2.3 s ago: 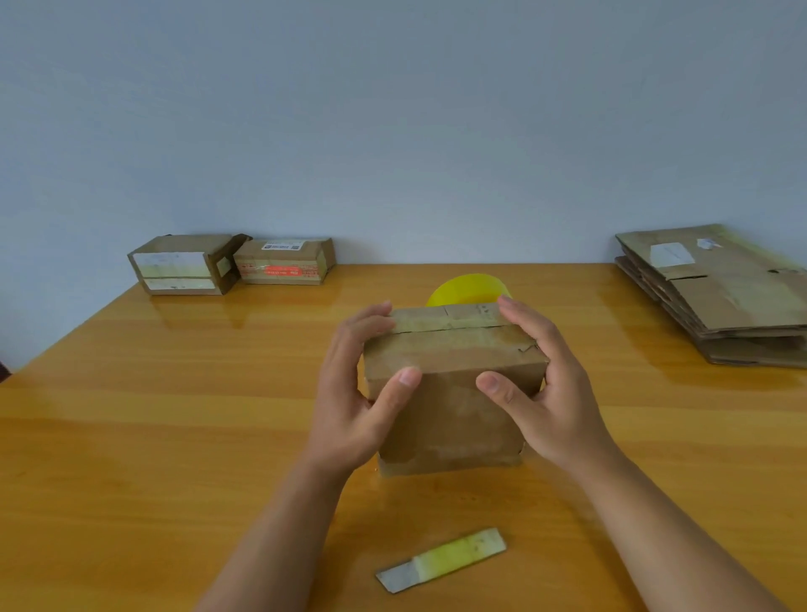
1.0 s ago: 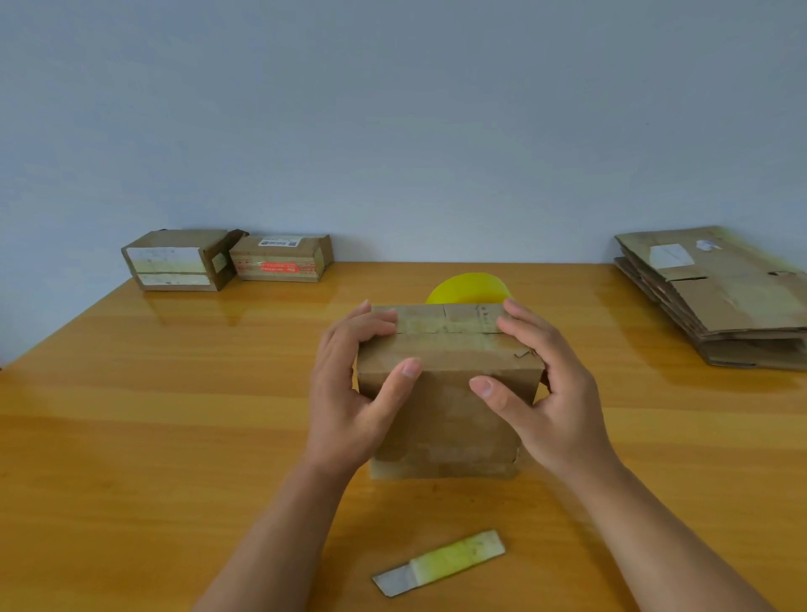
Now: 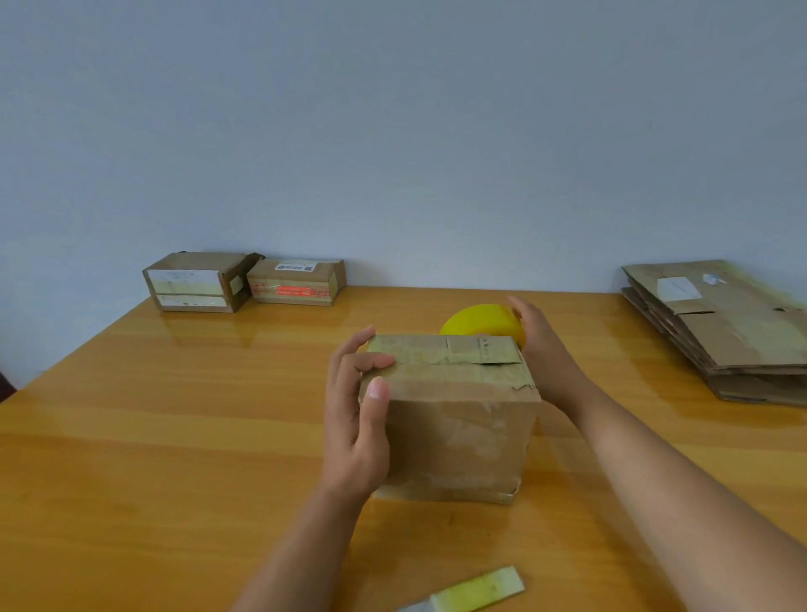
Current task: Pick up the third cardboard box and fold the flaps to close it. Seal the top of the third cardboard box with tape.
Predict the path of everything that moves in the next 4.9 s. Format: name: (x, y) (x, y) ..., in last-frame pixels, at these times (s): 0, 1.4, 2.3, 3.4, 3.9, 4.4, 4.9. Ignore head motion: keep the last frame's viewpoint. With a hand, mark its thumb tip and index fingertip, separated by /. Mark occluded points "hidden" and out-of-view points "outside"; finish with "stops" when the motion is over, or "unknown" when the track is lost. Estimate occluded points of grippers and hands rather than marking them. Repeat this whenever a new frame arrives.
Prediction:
yellow packing tape roll: (482, 323) (452, 312) (444, 222) (403, 252) (456, 287) (460, 295) (462, 294)
left hand: (374, 373)/(392, 358) (356, 362)/(399, 358) (358, 366)/(399, 359) (369, 365)/(407, 350) (384, 368)/(396, 326) (364, 359)/(366, 321) (321, 358)/(336, 363)
right hand: (476, 342)/(504, 293) (450, 300)/(462, 287) (453, 186)/(471, 189) (434, 204)/(434, 215) (505, 247)/(490, 247) (509, 259)/(493, 253) (505, 260)/(493, 251)

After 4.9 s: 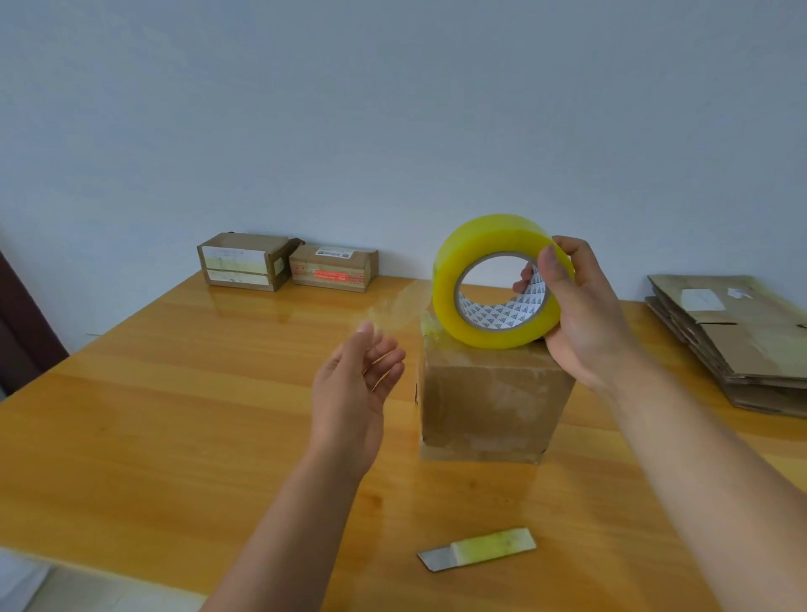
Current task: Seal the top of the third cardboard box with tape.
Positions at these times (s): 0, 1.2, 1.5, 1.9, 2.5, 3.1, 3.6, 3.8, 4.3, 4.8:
yellow packing tape roll: (501, 281) (514, 282) (515, 282) (514, 281) (493, 274) (523, 278) (543, 281) (542, 282) (541, 283) (548, 280)
left hand: (370, 329)/(382, 335) (407, 360)/(413, 388) (410, 359)/(410, 392) (401, 360)/(404, 333) (467, 356)/(414, 302) (459, 354)/(430, 317) (468, 356)/(415, 310) (464, 351)/(434, 331) (467, 346)/(430, 297) (468, 348)/(442, 310)
right hand: (547, 250)/(531, 245) (521, 306)/(541, 266) (521, 306)/(541, 268) (521, 307)/(539, 270) (494, 307)/(534, 261) (514, 309)/(528, 285) (537, 318)/(550, 286) (538, 317)/(547, 287) (537, 319)/(542, 290) (556, 307)/(562, 282)

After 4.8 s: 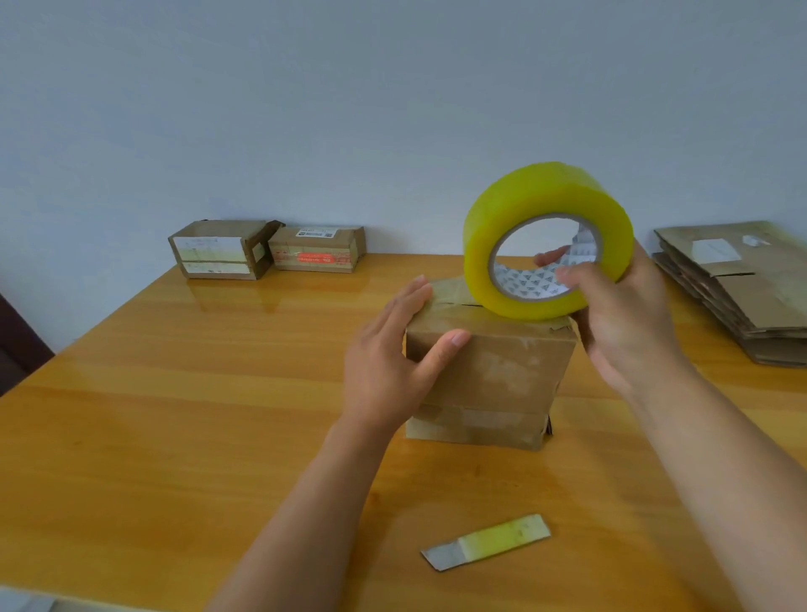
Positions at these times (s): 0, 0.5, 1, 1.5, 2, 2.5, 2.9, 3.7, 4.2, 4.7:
brown cardboard box: (485, 366) (488, 361) (490, 362) (491, 361) (460, 357) (456, 356) (455, 357) (452, 359) stops
yellow packing tape roll: (547, 241) (600, 241) (606, 242) (603, 241) (553, 240) (552, 240) (546, 238) (542, 238) stops
left hand: (460, 326)/(430, 285) (461, 324)/(438, 284) (461, 324)/(437, 288) (469, 323)/(450, 291) (497, 324)/(430, 280) (495, 319)/(427, 263) (510, 326)/(441, 262) (516, 334)/(453, 260) (492, 332)/(427, 286) (487, 322)/(445, 294)
right hand: (557, 270)/(563, 242) (574, 284)/(592, 248) (605, 276)/(611, 246) (578, 286)/(588, 254) (541, 275)/(540, 254) (541, 277)/(543, 253) (537, 274)/(540, 251) (536, 274)/(536, 251) (536, 279)/(538, 257) (524, 276)/(539, 251)

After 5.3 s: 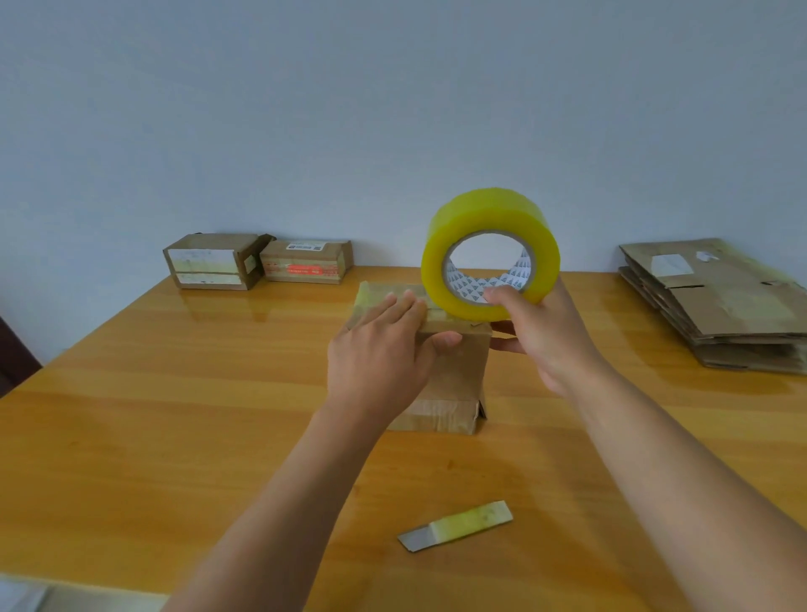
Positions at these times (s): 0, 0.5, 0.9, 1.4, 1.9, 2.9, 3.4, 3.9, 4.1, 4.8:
brown cardboard box: (419, 358) (425, 365) (431, 397) (427, 385) (431, 384) (430, 384) (430, 383) (415, 378) (388, 371) (329, 366)
yellow packing tape roll: (489, 255) (494, 260) (494, 286) (516, 288) (536, 297) (557, 318) (553, 335) (538, 335) (537, 341) (528, 361)
left hand: (450, 327)/(419, 307) (460, 330)/(421, 325) (458, 358)/(427, 351) (457, 361)/(423, 345) (485, 358)/(445, 314) (487, 359)/(466, 314) (490, 358)/(475, 323) (482, 357)/(471, 323) (458, 347)/(462, 316) (384, 339)/(394, 322)
right hand: (482, 290)/(496, 264) (491, 296)/(498, 274) (493, 318)/(499, 309) (522, 312)/(526, 293) (514, 328)/(516, 316) (548, 344)/(544, 340) (529, 359)/(526, 361) (520, 358)/(514, 363) (533, 368)/(528, 369) (548, 368)/(553, 362)

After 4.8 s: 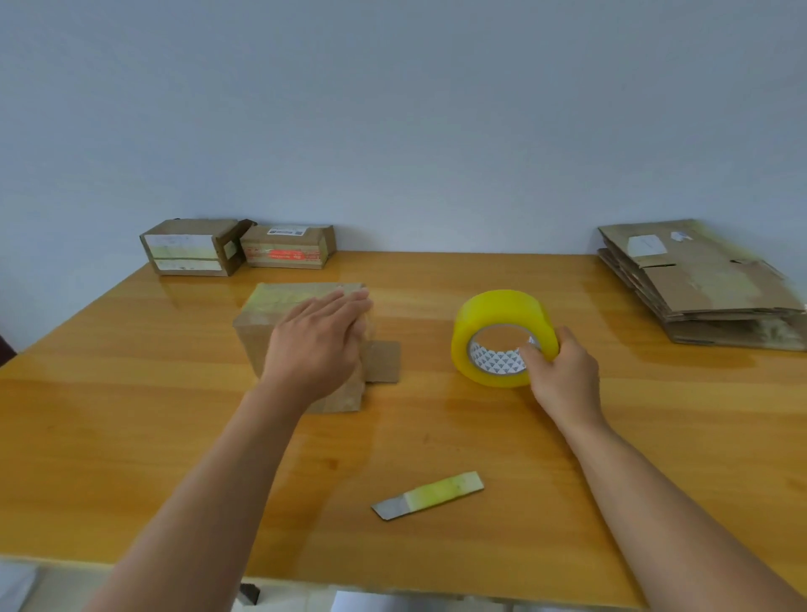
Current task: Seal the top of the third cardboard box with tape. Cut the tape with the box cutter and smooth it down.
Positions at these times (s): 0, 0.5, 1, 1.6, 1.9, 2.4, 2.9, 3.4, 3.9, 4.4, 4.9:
brown cardboard box: (306, 346) (278, 344) (271, 344) (272, 345) (271, 344) (277, 345) stops
yellow packing tape roll: (503, 338) (487, 338) (499, 340) (483, 338) stops
yellow box cutter: (429, 496) (429, 496) (429, 496) (428, 495) (432, 455) (404, 274) (414, 294) (405, 314) (399, 321) (394, 332) (400, 443)
left hand: (361, 318)/(372, 302) (330, 314)/(341, 299) (324, 313)/(333, 295) (325, 313)/(335, 294) (326, 313)/(335, 294) (336, 316)/(344, 296) (342, 315)/(350, 299) (342, 315)/(355, 297) (349, 322)/(355, 305) stops
right hand: (523, 345)/(528, 340) (508, 345)/(523, 318) (512, 343)/(568, 308) (430, 512)/(425, 480) (422, 466)/(429, 452) (394, 297)/(389, 270) (404, 287)/(406, 282) (396, 313)/(388, 309) (387, 317)/(383, 314) (381, 327)/(375, 333) (387, 442)/(400, 434)

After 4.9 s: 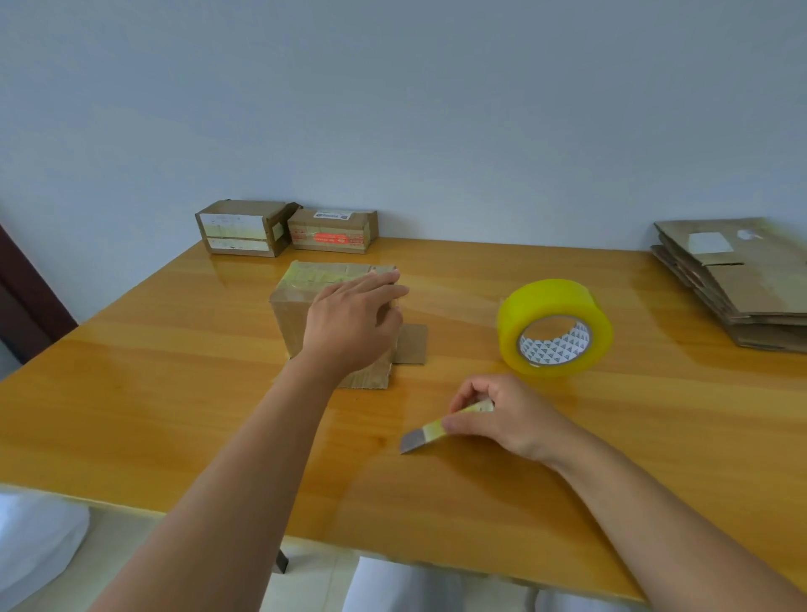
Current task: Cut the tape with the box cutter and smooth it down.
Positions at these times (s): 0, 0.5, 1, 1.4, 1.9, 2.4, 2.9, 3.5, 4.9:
brown cardboard box: (334, 323) (333, 323) (336, 323) (325, 319) (319, 316) (318, 316) (320, 315) (320, 315) (323, 300)
yellow box cutter: (448, 425) (442, 445) stops
left hand: (395, 303)/(407, 284) (396, 307)/(404, 287) (394, 306)/(404, 288) (376, 302)/(389, 282) (376, 296)/(386, 278) (377, 297)/(388, 277) (377, 298)/(388, 278) (389, 292)/(371, 260) (278, 252)/(262, 255)
right hand: (437, 423)/(449, 417) (440, 329)/(449, 303) (441, 307)/(441, 305) (452, 307)/(449, 301) (437, 376)/(434, 376) (415, 356)/(422, 349) (389, 290)/(383, 304) (383, 304)/(380, 306) (369, 274)/(377, 307)

